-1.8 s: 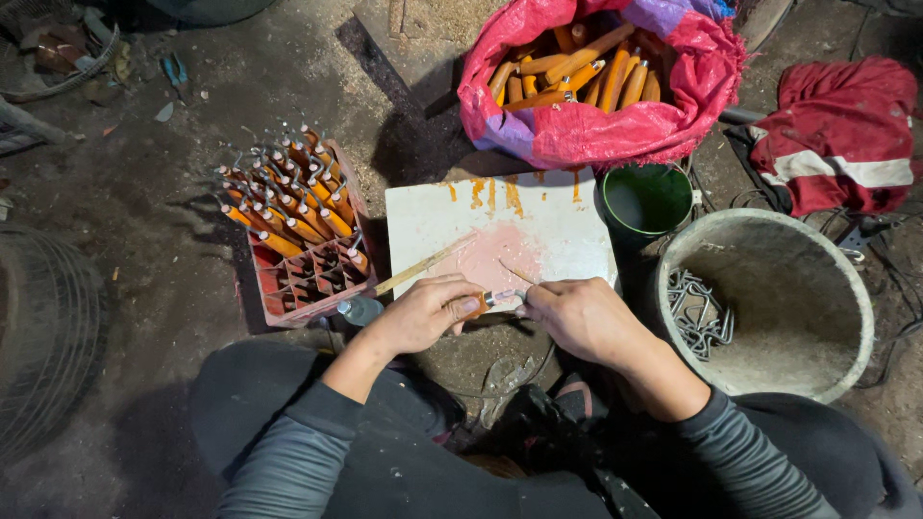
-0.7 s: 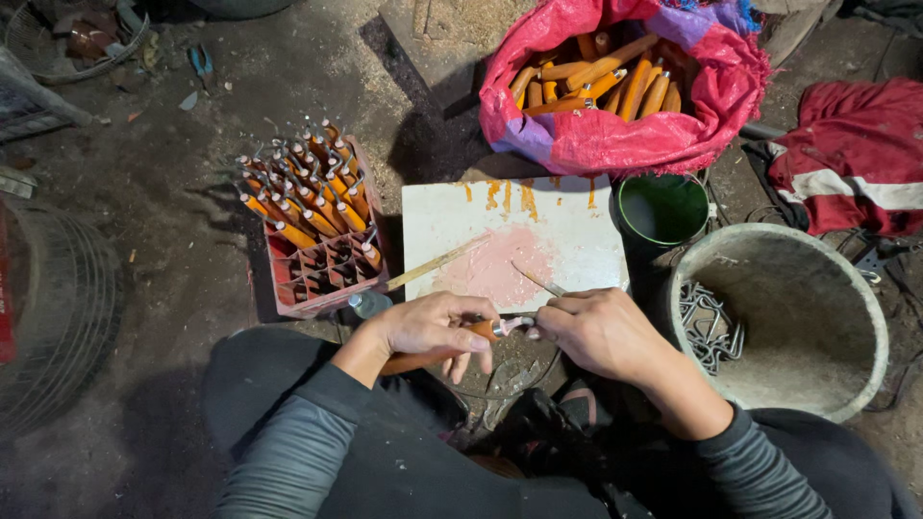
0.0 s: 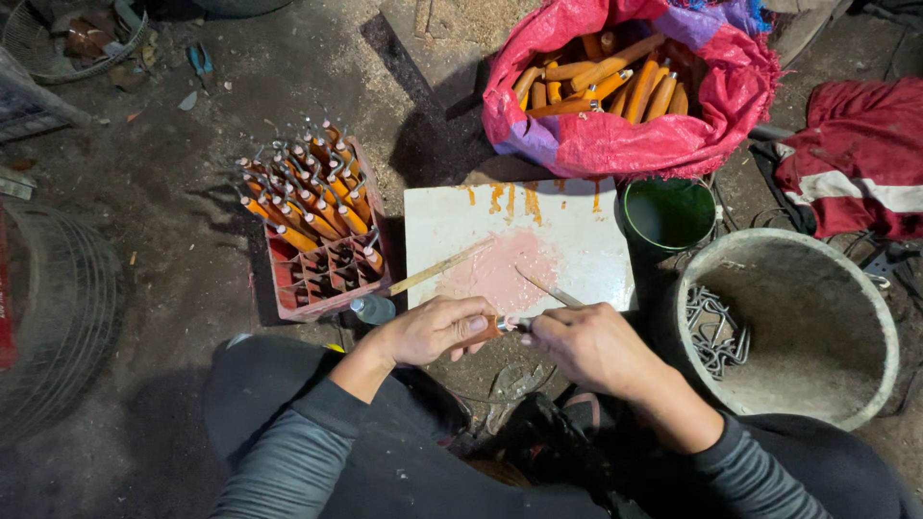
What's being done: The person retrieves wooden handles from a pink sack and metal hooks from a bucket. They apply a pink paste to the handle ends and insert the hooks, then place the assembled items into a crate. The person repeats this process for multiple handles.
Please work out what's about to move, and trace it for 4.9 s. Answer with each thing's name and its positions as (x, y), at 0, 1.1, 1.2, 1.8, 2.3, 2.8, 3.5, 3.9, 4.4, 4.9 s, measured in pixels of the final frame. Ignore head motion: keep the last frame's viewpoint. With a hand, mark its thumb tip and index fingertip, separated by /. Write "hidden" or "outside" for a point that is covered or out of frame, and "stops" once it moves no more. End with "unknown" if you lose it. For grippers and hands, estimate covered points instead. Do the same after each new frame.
orange wooden handle: (464, 333) (457, 352) (459, 354) (461, 346) (465, 342) (498, 306) (484, 337) (477, 347) (487, 348) (502, 353)
metal hook: (519, 324) (525, 339) (526, 342) (524, 332) (511, 307) (472, 209) (440, 236) (451, 240) (458, 238) (479, 232)
left hand: (486, 319)/(499, 329) (483, 345)/(497, 353) (480, 342)/(495, 344) (485, 325)/(497, 343) (487, 310)/(498, 315) (478, 261)/(478, 242) (484, 297)/(465, 246) (491, 322)/(462, 272) (510, 320)/(480, 266) (521, 322)/(498, 277)
right hand: (535, 345)/(550, 336) (547, 357)/(557, 342) (545, 358)/(554, 342) (535, 347)/(551, 341) (556, 320)/(566, 279) (476, 312)/(479, 287) (497, 312)/(468, 324) (500, 325)/(468, 337) (506, 330)/(473, 336) (532, 325)/(486, 361)

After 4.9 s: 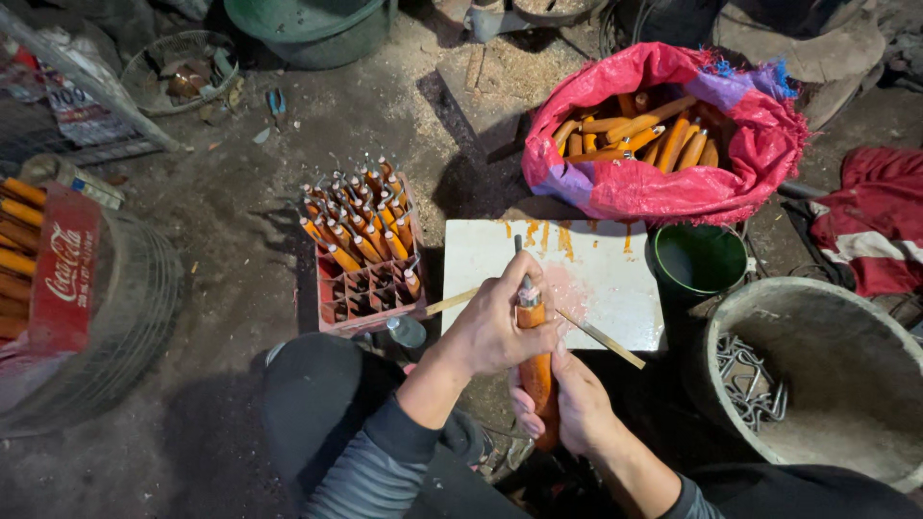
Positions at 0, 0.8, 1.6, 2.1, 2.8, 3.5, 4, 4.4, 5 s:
orange wooden handle: (537, 368) (541, 341) (534, 344) (503, 343) (507, 324) (506, 342) (514, 330) stops
metal hook: (521, 257) (523, 239) (512, 244) (500, 276) (511, 281) (506, 300) (510, 291) stops
left hand: (556, 334)/(536, 294) (509, 298)/(467, 237) (537, 310)/(501, 249) (527, 323)/(512, 276) (528, 323)/(519, 290) (521, 345)/(513, 297) (536, 345)/(513, 286) (523, 328)/(514, 283) (517, 323)/(509, 283)
right hand: (564, 346)/(519, 380) (564, 312)/(525, 341) (556, 318)/(519, 334) (672, 277)/(681, 278) (669, 281)/(666, 286) (537, 352)/(517, 325) (526, 368)/(529, 309) (520, 369)/(528, 312) (515, 376)/(525, 319)

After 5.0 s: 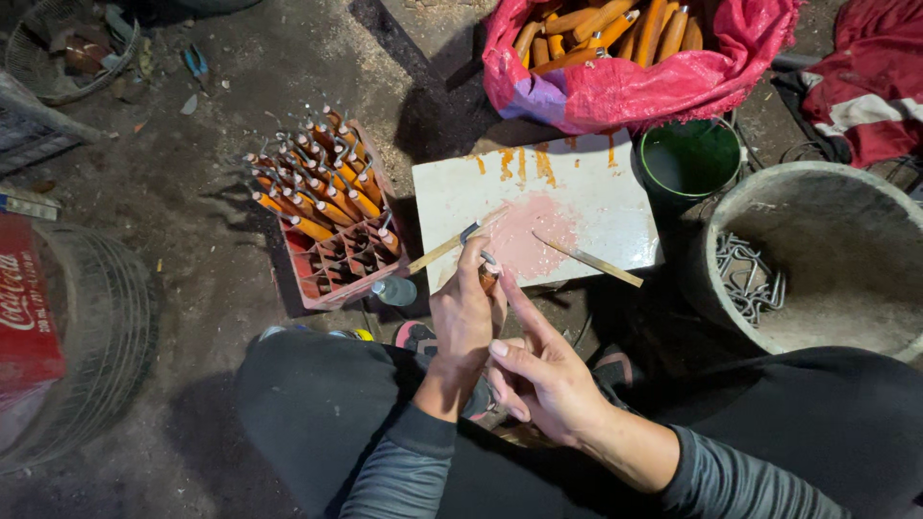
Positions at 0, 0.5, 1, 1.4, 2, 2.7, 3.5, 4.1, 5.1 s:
metal hook: (476, 244) (472, 243) (476, 243) (473, 244) (486, 243) (465, 237) (463, 238) (493, 240) (503, 248)
left hand: (494, 274)/(476, 235) (496, 280)/(475, 239) (498, 278)/(477, 239) (502, 282)/(477, 239) (504, 291)/(489, 241) (493, 279)/(471, 233) (490, 276)/(468, 236) (522, 283)/(502, 238) (529, 290)/(509, 240)
right hand: (497, 347)/(501, 274) (510, 333)/(504, 267) (496, 342)/(506, 261) (516, 315)/(513, 263) (515, 311)/(509, 266) (583, 248)/(570, 218) (583, 249)/(566, 221) (538, 276)/(528, 246) (514, 294)/(516, 266)

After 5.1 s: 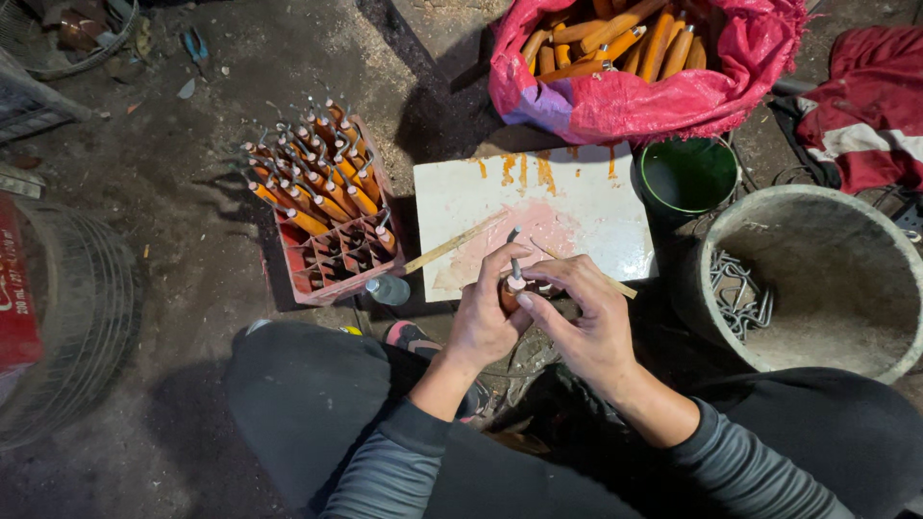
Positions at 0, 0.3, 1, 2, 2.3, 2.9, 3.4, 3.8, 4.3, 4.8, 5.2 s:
orange wooden handle: (511, 297) (507, 294) (510, 291) (515, 292) (511, 288) (508, 286) (519, 299) (540, 273) (542, 266) (540, 256) (460, 230)
metal hook: (513, 254) (510, 248) (517, 248) (525, 245) (518, 241) (509, 236) (487, 201) (517, 166) (523, 159) (522, 149) (410, 157)
left hand: (537, 297)/(520, 247) (535, 293)/(517, 243) (534, 297)/(520, 240) (538, 299)/(528, 241) (536, 295)/(526, 238) (530, 286)/(515, 235) (516, 242)/(466, 192) (510, 249)/(473, 204) (518, 254)/(482, 213) (505, 246)/(508, 230) (453, 209)/(437, 201)
right hand: (524, 300)/(529, 272) (522, 301)/(526, 269) (533, 301)/(533, 257) (542, 298)/(526, 277) (543, 304)/(526, 278) (521, 318)/(529, 263) (525, 279)/(502, 281) (552, 249)/(523, 276) (553, 243)/(523, 267) (516, 253)/(518, 253) (482, 291)/(504, 250)

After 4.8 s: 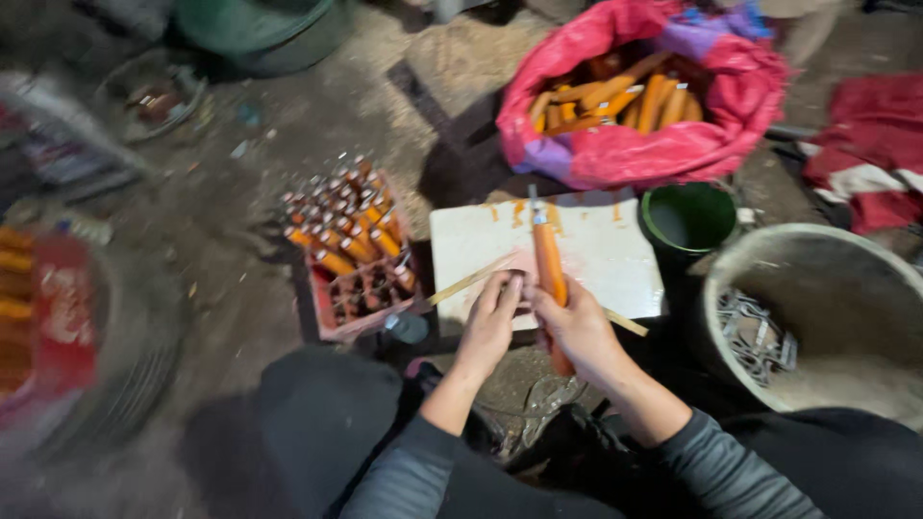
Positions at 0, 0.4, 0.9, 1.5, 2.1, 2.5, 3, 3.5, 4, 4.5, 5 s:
orange wooden handle: (551, 293) (475, 268) (330, 250) (301, 260) (301, 264) (323, 261) stops
metal hook: (534, 196) (424, 202) (277, 215) (260, 225) hidden hidden hidden hidden hidden hidden hidden
pointed bamboo stick: (609, 316) (609, 316) (609, 316) (609, 316) (609, 316) (628, 293) (712, 315) (677, 328) (622, 309) (559, 296) (591, 313)
flat bamboo stick: (467, 280) (467, 280) (467, 280) (467, 280) (467, 280) (467, 280) (485, 292) (495, 274) (487, 263) (487, 256) (501, 254)
left hand: (519, 284)/(522, 270) (471, 249)/(457, 241) (333, 247)/(319, 245) (304, 256)/(289, 253) (313, 269)/(299, 263) (337, 251)/(328, 245) (460, 299)/(445, 284) (460, 279)/(451, 276) (461, 263)/(454, 261) (465, 258)/(463, 253) (472, 255)/(467, 253)
right hand: (528, 289)/(531, 290) (496, 325)/(518, 288) (489, 334)/(505, 286) (485, 334)/(492, 286) (503, 334)/(508, 285) (603, 333)/(606, 309) (631, 334)/(632, 319) (604, 345)/(607, 332) (603, 341)/(602, 340) (533, 335)/(532, 324) (574, 357)/(576, 346)

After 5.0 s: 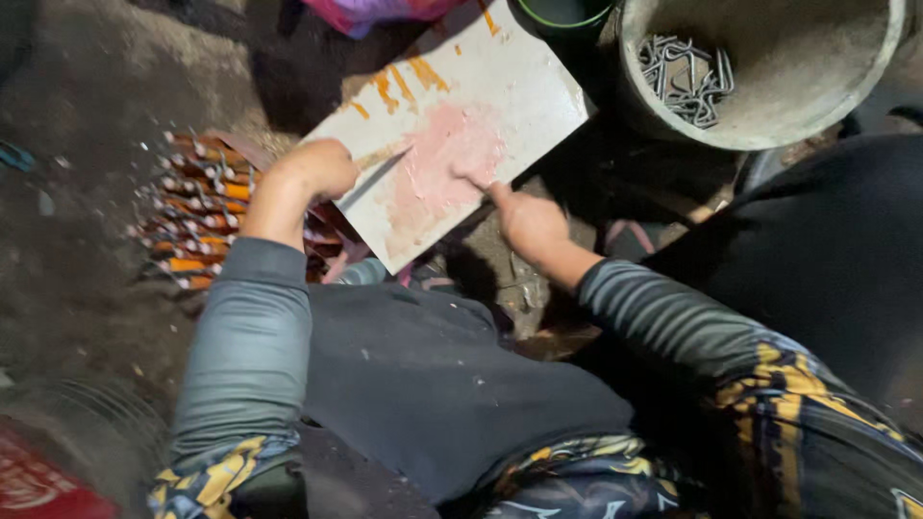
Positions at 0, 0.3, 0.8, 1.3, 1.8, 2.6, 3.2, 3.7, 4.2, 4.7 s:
pointed bamboo stick: (490, 189) (500, 172) (467, 225) (501, 212) (477, 201) (485, 189) (477, 186) (490, 179) (485, 172) (479, 144)
left hand: (345, 178)/(339, 177) (343, 182)/(339, 180) (351, 174)/(343, 177) (348, 185)/(344, 185) (355, 180)/(354, 181) (368, 171)/(360, 180) (377, 180)/(371, 189) (381, 183)/(366, 208) (374, 186)/(362, 207) (371, 182)/(358, 202)
right hand: (506, 214)/(502, 202) (507, 199)/(511, 190) (487, 245)/(474, 222) (510, 233)/(514, 227) (488, 219)/(484, 210) (497, 190)/(507, 188) (498, 204)/(489, 190) (504, 182)/(510, 182) (512, 185)/(505, 176) (498, 159)/(495, 153)

